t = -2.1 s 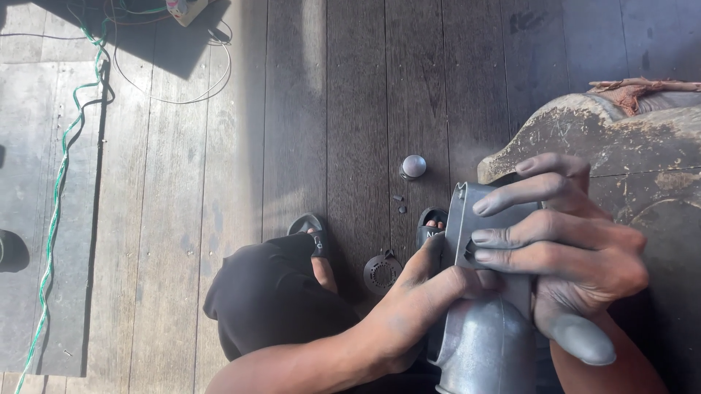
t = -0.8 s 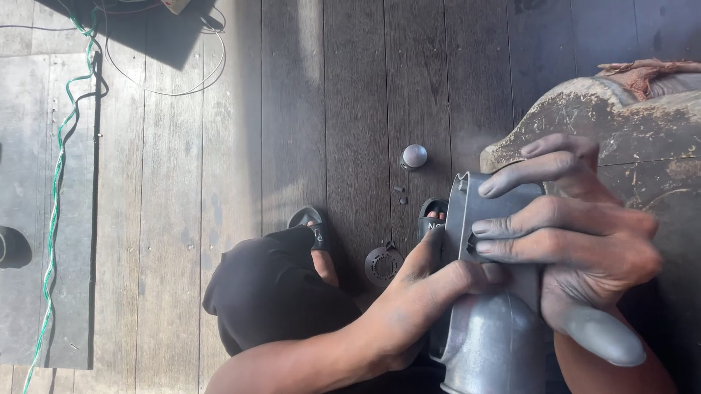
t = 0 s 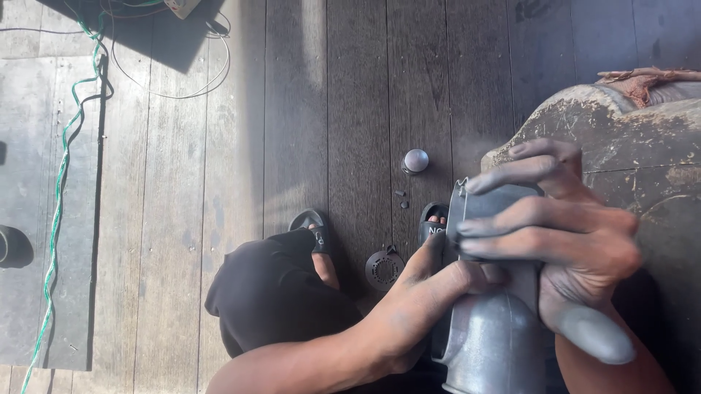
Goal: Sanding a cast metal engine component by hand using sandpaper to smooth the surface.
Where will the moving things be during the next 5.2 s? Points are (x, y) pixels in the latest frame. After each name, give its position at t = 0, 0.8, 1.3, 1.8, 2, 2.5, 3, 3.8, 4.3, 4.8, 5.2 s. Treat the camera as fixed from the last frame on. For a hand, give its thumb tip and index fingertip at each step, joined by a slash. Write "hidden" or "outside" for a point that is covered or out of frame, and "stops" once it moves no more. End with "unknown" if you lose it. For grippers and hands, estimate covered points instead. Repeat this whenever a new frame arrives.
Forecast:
small dark sandpaper piece: (459, 241) (447, 235) (441, 238) (447, 233) (443, 231) (446, 232) (442, 235) (463, 240) (454, 240) (474, 234) (490, 229)
left hand: (482, 269)/(489, 249) (482, 269)/(493, 246) (483, 271)/(489, 244) (481, 264)/(490, 253) (479, 262)/(489, 250) (479, 266)/(490, 251) (483, 269)/(493, 249) (478, 269)/(492, 253) (481, 271)/(493, 250) (468, 242)/(486, 241) (457, 238)/(487, 243)
right hand: (616, 356)/(460, 254) (618, 342)/(456, 251) (605, 335)/(456, 251) (614, 341)/(458, 248) (610, 340)/(456, 248) (613, 338)/(461, 250) (608, 331)/(451, 247) (613, 339)/(469, 256) (615, 338)/(474, 259) (608, 340)/(483, 274) (565, 359)/(471, 289)

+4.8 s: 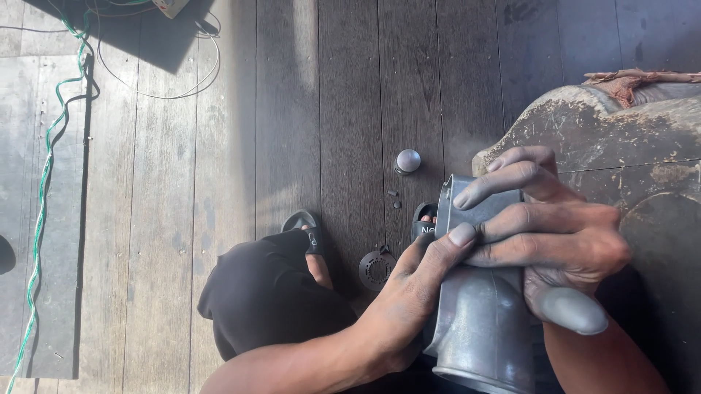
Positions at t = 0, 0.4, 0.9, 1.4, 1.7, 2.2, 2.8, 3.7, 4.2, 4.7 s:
cast metal engine housing: (482, 280) (475, 284) (473, 284) (470, 279) (468, 279) (462, 273) (459, 269) stops
small dark sandpaper piece: (464, 228) (480, 223) (459, 266) (443, 284) (431, 276) (423, 274) (453, 259) (457, 266) (444, 263) (454, 266)
left hand: (459, 237)/(477, 236) (448, 234)/(478, 239) (445, 232)/(472, 234) (446, 230)/(476, 233) (443, 227)/(478, 236) (433, 225)/(467, 228) (430, 223)/(459, 233) (427, 223)/(459, 234) (422, 222)/(452, 231) (423, 225)/(453, 238)
right hand: (596, 329)/(475, 269) (555, 349)/(463, 284) (535, 329)/(467, 284) (538, 355)/(458, 283) (544, 369)/(439, 286) (517, 338)/(432, 287) (536, 326)/(461, 275) (552, 321)/(523, 284) (526, 303)/(486, 273) (544, 315)/(520, 288)

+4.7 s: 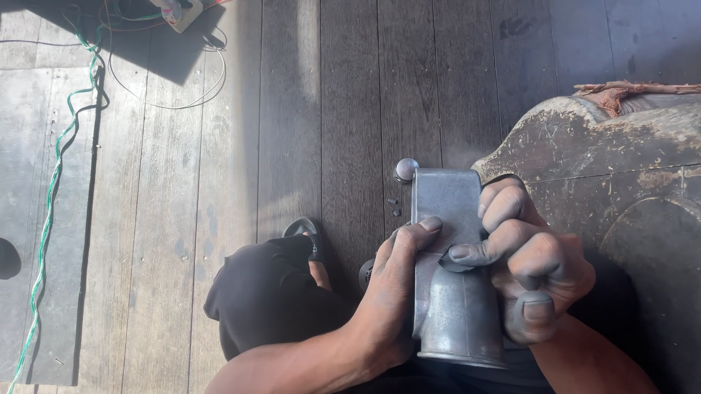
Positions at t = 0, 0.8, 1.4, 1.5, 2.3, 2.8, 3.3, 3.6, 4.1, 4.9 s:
small dark sandpaper piece: (452, 265) (427, 270) (455, 259) (444, 262) (454, 259) (451, 263) (440, 264) (444, 264) (443, 259) (459, 268)
left hand: (423, 227)/(452, 241) (421, 228)/(443, 239) (419, 225)/(442, 235) (420, 227)/(442, 243) (418, 225)/(440, 236) (424, 230)/(444, 239) (421, 230)/(438, 242) (424, 230)/(447, 247) (420, 227)/(445, 246) (420, 231)/(432, 243)
right hand: (537, 309)/(516, 287) (519, 307)/(480, 289) (529, 297)/(504, 286) (524, 301)/(490, 288) (527, 297)/(506, 286) (533, 302)/(504, 293) (522, 299)/(490, 293) (522, 298)/(502, 294) (523, 293)/(494, 291) (521, 298)/(502, 297)

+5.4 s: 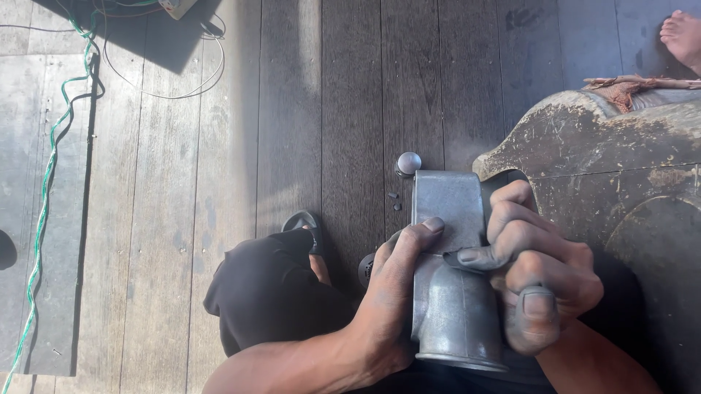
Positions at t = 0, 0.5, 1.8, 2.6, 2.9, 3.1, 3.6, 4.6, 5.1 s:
cast metal engine housing: (453, 271) (446, 273) (447, 270) (452, 276) (442, 273) (446, 278) (444, 259) (420, 216) (433, 226)
small dark sandpaper piece: (456, 263) (436, 263) (463, 270) (471, 276) (445, 263) (427, 273) (457, 256) (440, 240) hidden
left hand: (426, 228)/(430, 235) (418, 228)/(439, 243) (423, 232)/(440, 242) (427, 235)/(433, 237) (418, 231)/(427, 235) (422, 234)/(429, 235) (413, 221)/(426, 229) (413, 212)/(377, 151) (447, 251)/(396, 157)
right hand: (527, 294)/(513, 300) (509, 295)/(492, 294) (524, 295)/(512, 307) (525, 314)/(503, 319) (505, 299)/(484, 306) (499, 317)/(491, 311) (502, 273)/(503, 292) (462, 272)/(469, 231) (453, 275)/(461, 140)

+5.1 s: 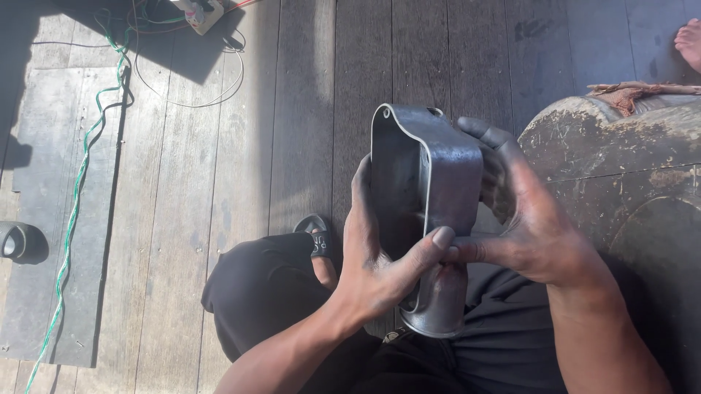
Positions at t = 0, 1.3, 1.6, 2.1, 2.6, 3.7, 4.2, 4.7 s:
cast metal engine housing: (429, 217) (433, 218) (432, 215) (437, 218) (453, 234) (437, 225) (426, 240) (436, 254)
small dark sandpaper piece: hidden (444, 227) (445, 218) (456, 229) (468, 240) (470, 257) (425, 230) (421, 236)
left hand: (441, 239)/(394, 151) (464, 261)/(406, 142) (460, 253)/(398, 142) (463, 256)/(407, 148) (468, 271)/(431, 158) (431, 222)/(414, 162) (405, 210)/(417, 195) (410, 204)/(436, 209)
right hand: (450, 264)/(457, 135) (448, 229)/(440, 137) (448, 233)/(439, 135) (473, 192)/(443, 131) (472, 254)/(460, 131) (475, 277)/(506, 188) (491, 352)/(428, 243) (485, 319)/(419, 254)

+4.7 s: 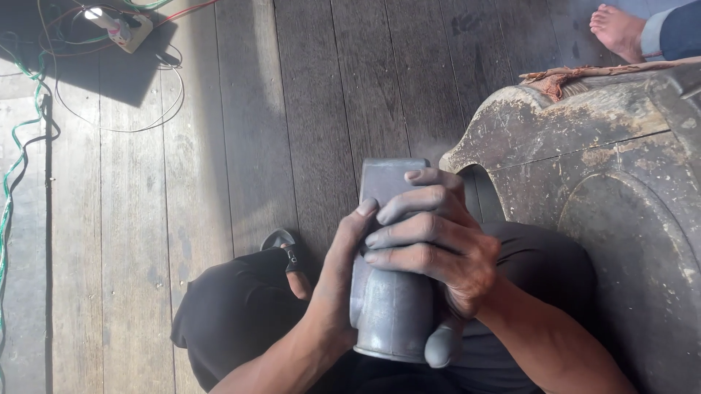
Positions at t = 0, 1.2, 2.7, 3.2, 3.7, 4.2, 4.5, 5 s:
cast metal engine housing: (393, 260) (403, 259) (394, 254) (370, 260) (372, 274) (385, 281) (387, 281) (397, 273)
small dark sandpaper piece: (366, 250) (393, 259) (379, 274) (361, 272) (348, 269) (361, 228) (344, 270) (373, 251)
left hand: (358, 215)/(390, 214) (369, 210)/(404, 219) (355, 217)/(390, 219) (329, 233)/(345, 223) (338, 240)/(353, 230) (360, 259)/(361, 234) (343, 237)/(375, 236) (369, 232)/(409, 226)
right hand: (430, 329)/(370, 266) (429, 343)/(429, 274) (432, 333)/(421, 283) (402, 334)/(363, 276) (383, 339)/(356, 274) (404, 323)/(362, 253) (394, 355)/(362, 295) (408, 295)/(384, 272)

